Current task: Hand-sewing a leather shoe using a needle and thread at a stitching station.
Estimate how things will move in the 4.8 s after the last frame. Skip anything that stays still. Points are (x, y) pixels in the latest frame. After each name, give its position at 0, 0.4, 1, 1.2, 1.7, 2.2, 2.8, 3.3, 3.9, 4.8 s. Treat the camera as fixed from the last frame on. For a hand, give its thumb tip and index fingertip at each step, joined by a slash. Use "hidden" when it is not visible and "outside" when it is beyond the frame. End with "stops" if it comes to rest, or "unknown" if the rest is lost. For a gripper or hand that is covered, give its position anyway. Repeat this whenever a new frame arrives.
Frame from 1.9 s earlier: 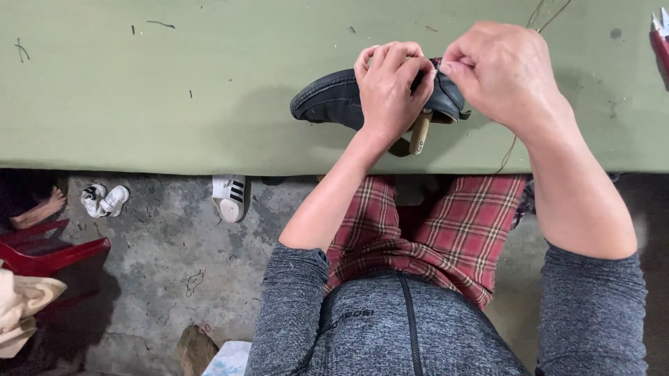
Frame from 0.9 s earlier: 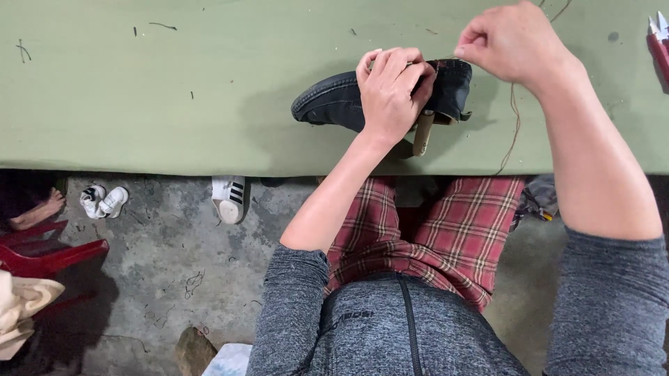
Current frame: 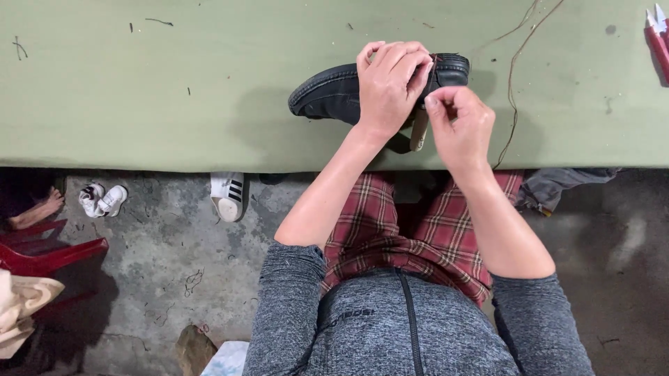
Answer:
black leather shoe: (376, 91) (376, 88) (375, 88) (374, 88) (377, 88) (379, 87) (378, 84) (378, 86) (378, 87) (376, 77)
wooden-handled stitching awl: (420, 127) (420, 127) (420, 127) (420, 127) (420, 127) (423, 119) (424, 117) (423, 119) (423, 121) (424, 109)
brown sewing thread: (511, 78) (512, 78) (401, 145) (395, 143) (433, 61) (434, 61) (434, 61) (434, 61) (434, 61) (431, 49)
left hand: (425, 56)/(425, 65) (419, 56)/(417, 64) (408, 61)/(414, 70) (408, 62)/(419, 71) (401, 66)/(414, 68) (408, 57)/(416, 71) (412, 50)/(418, 64) (410, 56)/(418, 71) (407, 56)/(416, 75) (416, 42)/(419, 49)
right hand: (431, 96)/(432, 101) (407, 134)/(399, 133) (334, 215)/(332, 226) (323, 222)/(321, 230) (324, 224)/(321, 227) (417, 127)/(437, 124) (420, 120)/(428, 108) (419, 124)/(431, 116) (423, 130)/(425, 111) (419, 105)/(429, 100)

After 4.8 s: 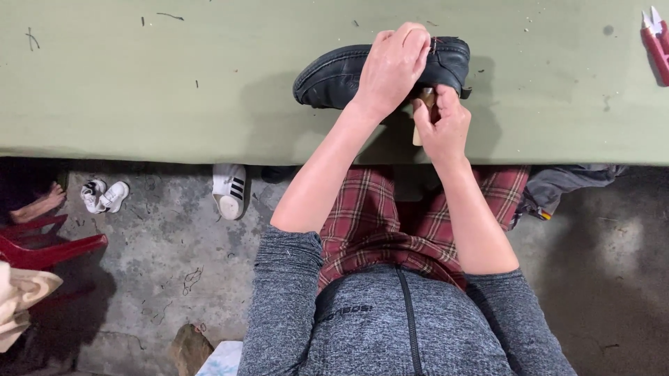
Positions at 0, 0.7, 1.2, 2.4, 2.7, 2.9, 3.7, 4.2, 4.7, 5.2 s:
wooden-handled stitching awl: (426, 104) (428, 106) (424, 108) (425, 127) (426, 130) (427, 125) (430, 143) (446, 146) (529, 59) (512, 63)
brown sewing thread: (434, 48) (434, 50) (434, 50) (434, 50) (434, 50) (434, 50) (419, 69) (373, 134) (359, 101) (359, 101)
left hand: (419, 42)/(422, 48) (423, 84)/(431, 46) (412, 79)/(427, 43) (407, 64)/(422, 36) (405, 65)/(423, 41) (408, 75)/(425, 43) (412, 68)/(411, 72) (421, 91)/(424, 53) (416, 51)/(420, 29) (412, 36)/(416, 32)
right hand: (421, 103)/(431, 99) (423, 105)/(432, 98) (420, 107)/(428, 100) (416, 128)/(421, 119) (419, 130)/(424, 120) (421, 127)/(428, 114) (425, 149)/(431, 136) (445, 143)/(446, 131) (521, 75)/(542, 49) (502, 61)/(510, 48)

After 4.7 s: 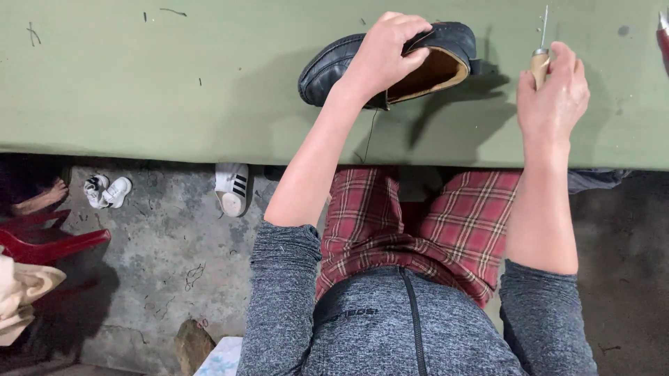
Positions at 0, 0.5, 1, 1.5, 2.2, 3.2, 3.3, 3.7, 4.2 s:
black leather shoe: (389, 66) (386, 63) (388, 65) (388, 68) (388, 73) (387, 69) (387, 65) (385, 59) (387, 83)
wooden-handled stitching awl: (540, 59) (524, 64) (521, 70) stops
brown sewing thread: (371, 131) (371, 131) (371, 131) (372, 124) (390, 103) (441, 106) (442, 98) (450, 87) (462, 123)
left hand: (424, 50)/(429, 28) (421, 35)/(425, 31) (424, 49)/(428, 28) (408, 64)/(426, 37) (421, 51)/(429, 36) (411, 38)/(423, 32) (408, 31)/(420, 26) (395, 37)/(407, 23) (405, 100)/(415, 88)
right hand: (531, 75)/(555, 49) (514, 62)/(523, 49) (428, 84)/(428, 65) (407, 76)/(421, 61) (437, 89)/(428, 78) (443, 138)/(449, 129) (446, 133)/(453, 124) (466, 100)/(480, 89) (468, 124)/(482, 114)

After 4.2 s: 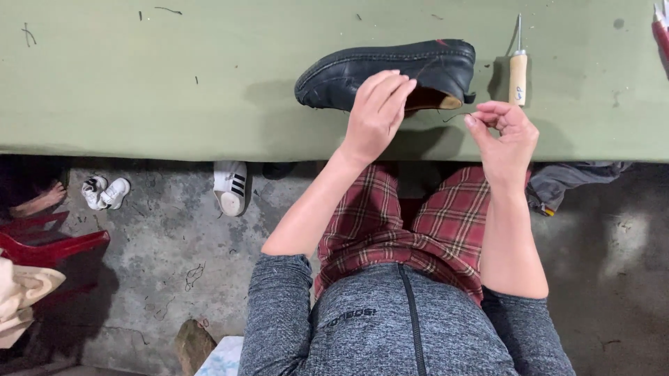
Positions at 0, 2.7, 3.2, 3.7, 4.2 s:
brown sewing thread: (460, 115) (454, 127) (492, 115) stops
left hand: (403, 92)/(413, 80) (412, 26)/(396, 34) (435, 98)/(451, 82) (447, 92)/(455, 93) (457, 79)/(464, 78)
right hand: (466, 116)/(480, 106) (453, 113)/(452, 82) (463, 93)/(469, 64) (476, 81)/(488, 58) (467, 86)/(481, 62)

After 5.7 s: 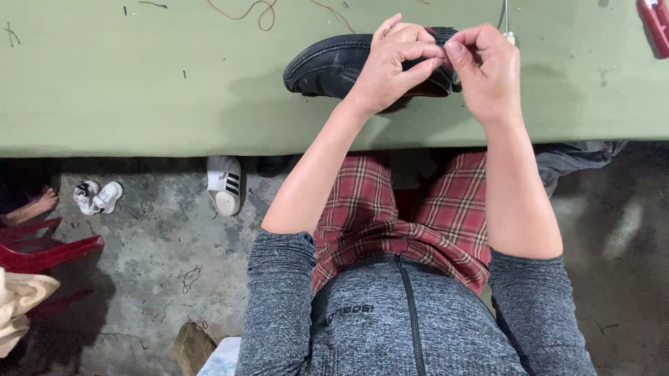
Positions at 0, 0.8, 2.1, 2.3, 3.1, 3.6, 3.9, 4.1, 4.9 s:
brown sewing thread: (443, 52) (437, 46) (432, 44) (433, 45) (433, 41) (430, 29) (432, 33) (432, 31) (446, 47)
left hand: (438, 63)/(443, 64) (434, 52)/(436, 57) (426, 45)/(432, 41) (429, 47)/(434, 47) (424, 45)/(429, 45) (423, 27)/(428, 31) (422, 32)/(428, 35) (424, 30)/(429, 31) (430, 52)/(444, 52)
right hand: (449, 42)/(450, 46) (437, 54)/(441, 45) (439, 47)/(439, 49) (442, 46)/(441, 46) (443, 41)/(440, 43) (436, 32)/(439, 29) (434, 36)/(437, 36) (438, 33)/(439, 35) (462, 25)/(458, 30)

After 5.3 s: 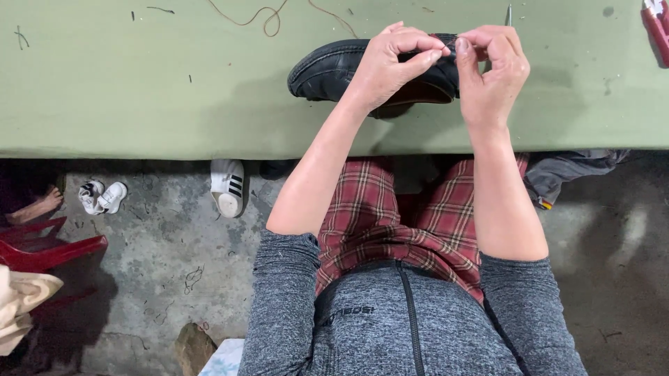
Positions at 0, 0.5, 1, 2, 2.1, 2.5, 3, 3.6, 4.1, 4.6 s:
brown sewing thread: (452, 49) (442, 45) (442, 45) (432, 44) (435, 43) (435, 43) (435, 47) (438, 49) (434, 52) (443, 48)
left hand: (438, 54)/(446, 58) (437, 47)/(446, 43) (438, 50)/(438, 54) (427, 46)/(424, 46) (428, 46)/(432, 43) (428, 47)/(430, 53) (425, 46)/(427, 54) (428, 50)/(429, 53) (426, 49)/(427, 56) (427, 50)/(430, 39)
right hand: (463, 36)/(462, 41) (445, 49)/(441, 51) (448, 41)/(451, 39) (441, 44)/(439, 49) (443, 43)/(440, 48) (444, 41)/(446, 44) (441, 53)/(446, 42) (447, 46)/(446, 49) (440, 50)/(446, 46) (463, 46)/(460, 50)

